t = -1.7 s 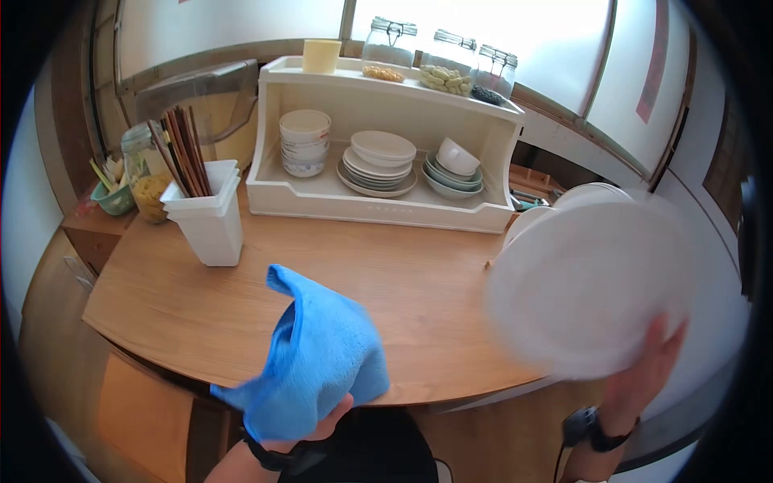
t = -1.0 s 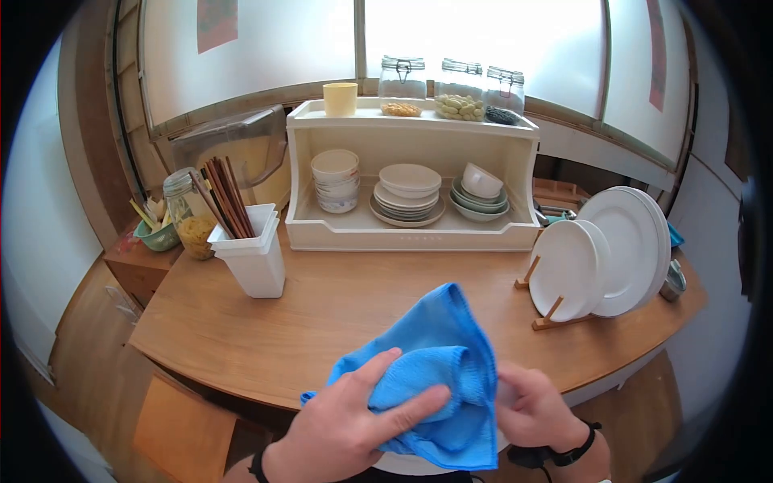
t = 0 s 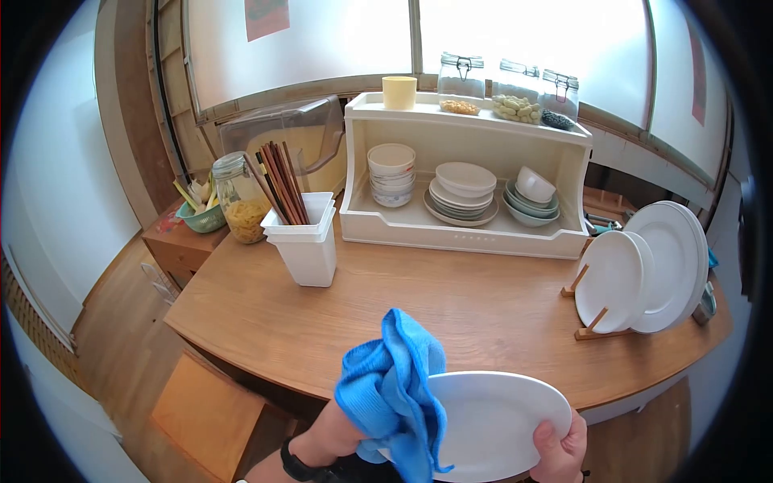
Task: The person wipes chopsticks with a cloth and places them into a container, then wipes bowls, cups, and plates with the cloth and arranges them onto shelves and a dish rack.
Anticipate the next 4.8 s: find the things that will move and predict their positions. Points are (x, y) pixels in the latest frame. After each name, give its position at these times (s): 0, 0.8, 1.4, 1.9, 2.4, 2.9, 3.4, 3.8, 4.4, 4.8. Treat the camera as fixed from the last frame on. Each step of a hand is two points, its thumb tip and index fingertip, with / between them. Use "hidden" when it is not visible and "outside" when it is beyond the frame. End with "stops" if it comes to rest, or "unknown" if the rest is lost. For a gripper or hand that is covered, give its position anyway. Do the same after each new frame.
blue cloth: (393, 389) (399, 376) (379, 378) (342, 385) (443, 335) (407, 383) (418, 385) (402, 451) (373, 437) (357, 392)
large white rimmed plate: (477, 425) (485, 414) (491, 417) (447, 398) (503, 423) (489, 406) (504, 402) (499, 404) (489, 395) (473, 425)
left hand: (393, 412)/(393, 363) (420, 409)/(408, 373) (406, 416)/(393, 376) (380, 415)/(366, 384) (428, 390)/(434, 342) (420, 414)/(422, 378) (428, 415)/(422, 379) (410, 459)/(415, 433) (399, 464)/(406, 446) (385, 446)/(392, 423)
right hand: (543, 428)/(528, 403) (539, 419)/(528, 382) (574, 425)/(548, 389) (522, 449)/(519, 402) (535, 449)/(515, 411) (551, 458)/(530, 409) (582, 447)/(559, 401) (583, 453)/(544, 399) (551, 418)/(555, 381) (539, 447)/(530, 398)

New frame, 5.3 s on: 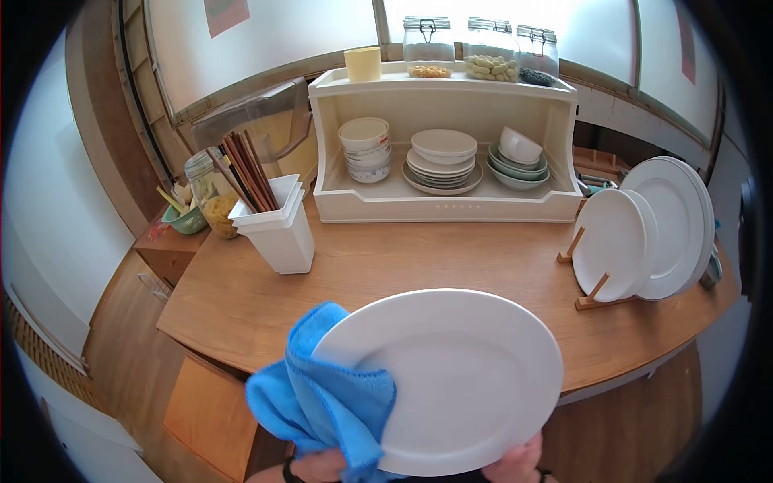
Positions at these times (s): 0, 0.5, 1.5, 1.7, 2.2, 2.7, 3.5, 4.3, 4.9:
blue cloth: (320, 396) hidden hidden hidden hidden hidden hidden (302, 387) (323, 414)
large white rimmed plate: (437, 380) (433, 421) (419, 414) (393, 434) (386, 439) (368, 459) (460, 403) (429, 380) (445, 382)
right hand: (530, 443)/(513, 392) (498, 418)/(486, 398) (491, 414)/(478, 394) (475, 425)/(460, 405) (464, 435)/(450, 415) (439, 457)/(429, 434) (527, 401)/(512, 376) (519, 420)/(510, 379) (516, 415)/(519, 377)

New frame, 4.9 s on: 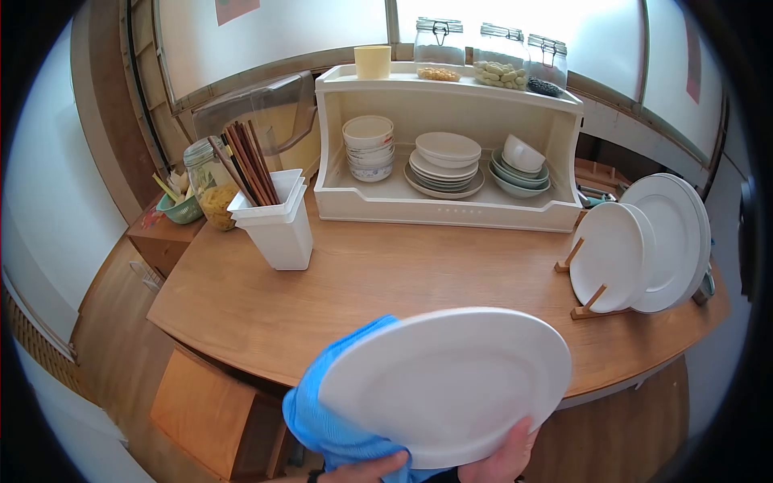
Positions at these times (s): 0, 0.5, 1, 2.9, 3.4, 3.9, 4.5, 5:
blue cloth: (320, 417) (342, 394) (328, 392) (436, 360) (456, 389) (495, 410) (434, 359) (429, 359)
large white rimmed plate: (444, 386) (463, 403) (449, 406) (529, 388) (507, 374) (546, 352) (709, 244) (664, 248)
left hand: (404, 451)/(398, 432) (394, 452)/(381, 412) (379, 449)/(380, 400) (444, 424)/(436, 364) (441, 449)/(457, 406) (465, 464)/(488, 432) (424, 398)/(426, 365) (418, 395)/(422, 358)
right hand: (516, 421)/(516, 383) (530, 414)/(526, 379) (537, 438)/(528, 384) (533, 405)/(520, 385) (559, 409)/(555, 380) (608, 398)/(607, 369) (740, 273)/(741, 261) (683, 251)/(684, 245)

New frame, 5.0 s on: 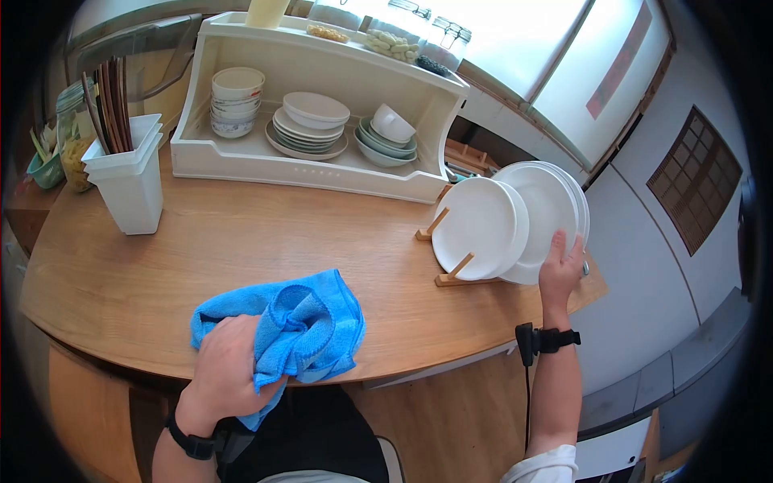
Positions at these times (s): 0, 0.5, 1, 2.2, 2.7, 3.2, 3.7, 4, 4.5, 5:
blue cloth: (290, 330) (291, 328) (291, 332) (235, 317) (231, 382) (240, 371) (188, 358) (248, 366) (327, 358) (311, 338)
smaller white plate: (522, 225) (522, 225) (522, 225) (444, 303) (358, 349) (354, 392) (328, 377) (363, 369) (225, 326) (415, 348)
left hand: (285, 371)/(281, 329) (291, 372)/(284, 329) (288, 371)/(282, 334) (256, 369)/(247, 324) (283, 416)/(280, 384) (262, 406)/(253, 373) (235, 400)/(234, 360) (300, 421)/(289, 378) (359, 448)/(372, 402) (341, 425)/(352, 373)
right hand: (562, 230)/(563, 225) (538, 221)/(545, 219) (545, 220)/(563, 203) (525, 300)/(538, 270) (416, 367)/(434, 324) (401, 383)/(390, 353) (443, 420)/(414, 349) (434, 372)/(416, 347) (411, 393)/(372, 373) (439, 372)/(390, 345)

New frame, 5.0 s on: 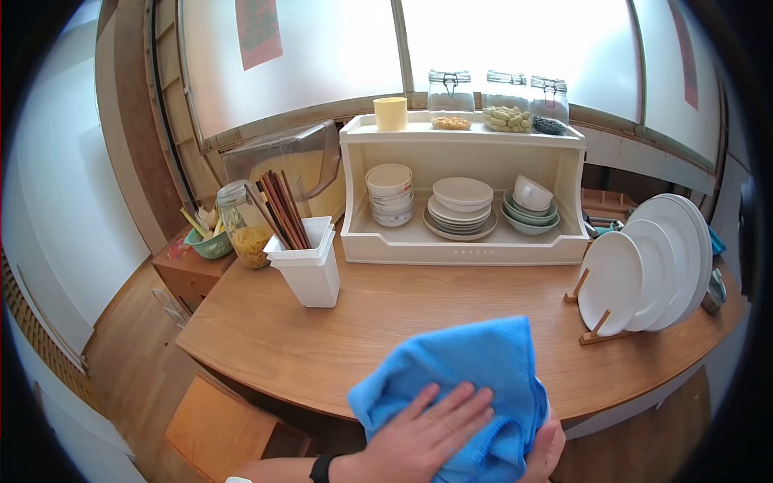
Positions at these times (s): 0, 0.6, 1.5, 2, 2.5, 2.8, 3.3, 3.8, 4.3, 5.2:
blue cloth: (459, 386) (463, 390) (439, 405) (404, 393) (419, 428) (389, 400) (405, 415) (399, 406) (390, 414) (450, 421)
smaller white plate: (542, 398) (545, 390) (539, 392) (484, 413) (511, 403) (481, 418) (494, 409) (492, 423) (473, 433) (518, 408)
left hand: (466, 455)/(485, 414) (472, 457)/(495, 415) (449, 457)/(451, 422) (410, 433)/(409, 409) (418, 437)/(416, 410) (399, 433)/(402, 405) (425, 444)/(413, 412) (425, 446)/(422, 419) (402, 449)/(402, 414) (439, 460)/(460, 432)
right hand: (556, 418)/(524, 397) (577, 431)/(556, 396) (591, 438)/(571, 398) (537, 462)/(538, 413) (562, 424)/(555, 396) (553, 443)/(545, 396) (538, 448)/(536, 412) (553, 435)/(532, 403) (547, 450)/(532, 403) (561, 434)/(536, 413)

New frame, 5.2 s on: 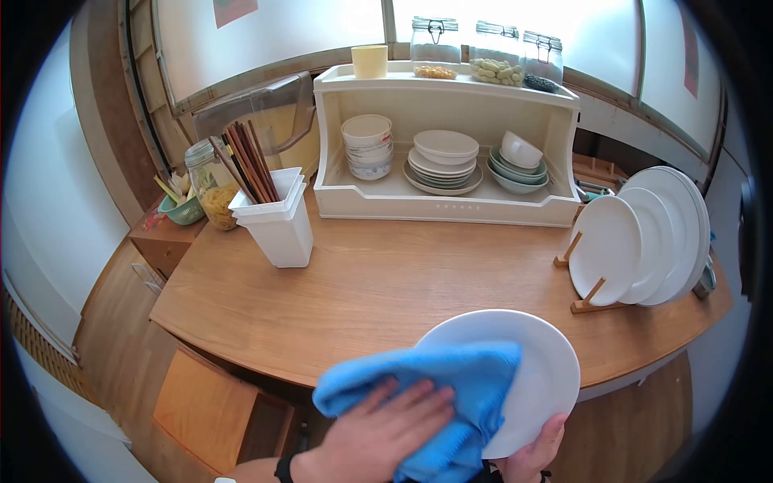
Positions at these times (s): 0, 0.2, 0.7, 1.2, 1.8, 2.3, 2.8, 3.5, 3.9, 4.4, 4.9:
blue cloth: (435, 396) (419, 367) (447, 407) (385, 409) (380, 404) (339, 399) (409, 384) (430, 391) (387, 425) (366, 406) (384, 419)
smaller white plate: (507, 380) (504, 394) (519, 374) (498, 399) (478, 414) (460, 403) (462, 410) (517, 383) (510, 395) (470, 422) (502, 397)
left hand: (423, 441)/(445, 409) (429, 419)/(444, 383) (443, 469)/(462, 428) (403, 432)/(406, 404) (397, 434)/(397, 400) (399, 441)/(403, 407) (399, 410)/(379, 361) (430, 448)/(435, 401) (399, 436)/(405, 414) (379, 427)/(387, 394) (390, 426)/(392, 394)
right hand: (556, 413)/(527, 387) (553, 414)/(526, 386) (576, 415)/(560, 381) (545, 443)/(525, 405) (535, 427)/(531, 389) (508, 461)/(511, 413) (512, 430)/(500, 395) (553, 438)/(550, 396) (555, 453)/(524, 401) (532, 456)/(532, 393) (566, 438)/(568, 392)

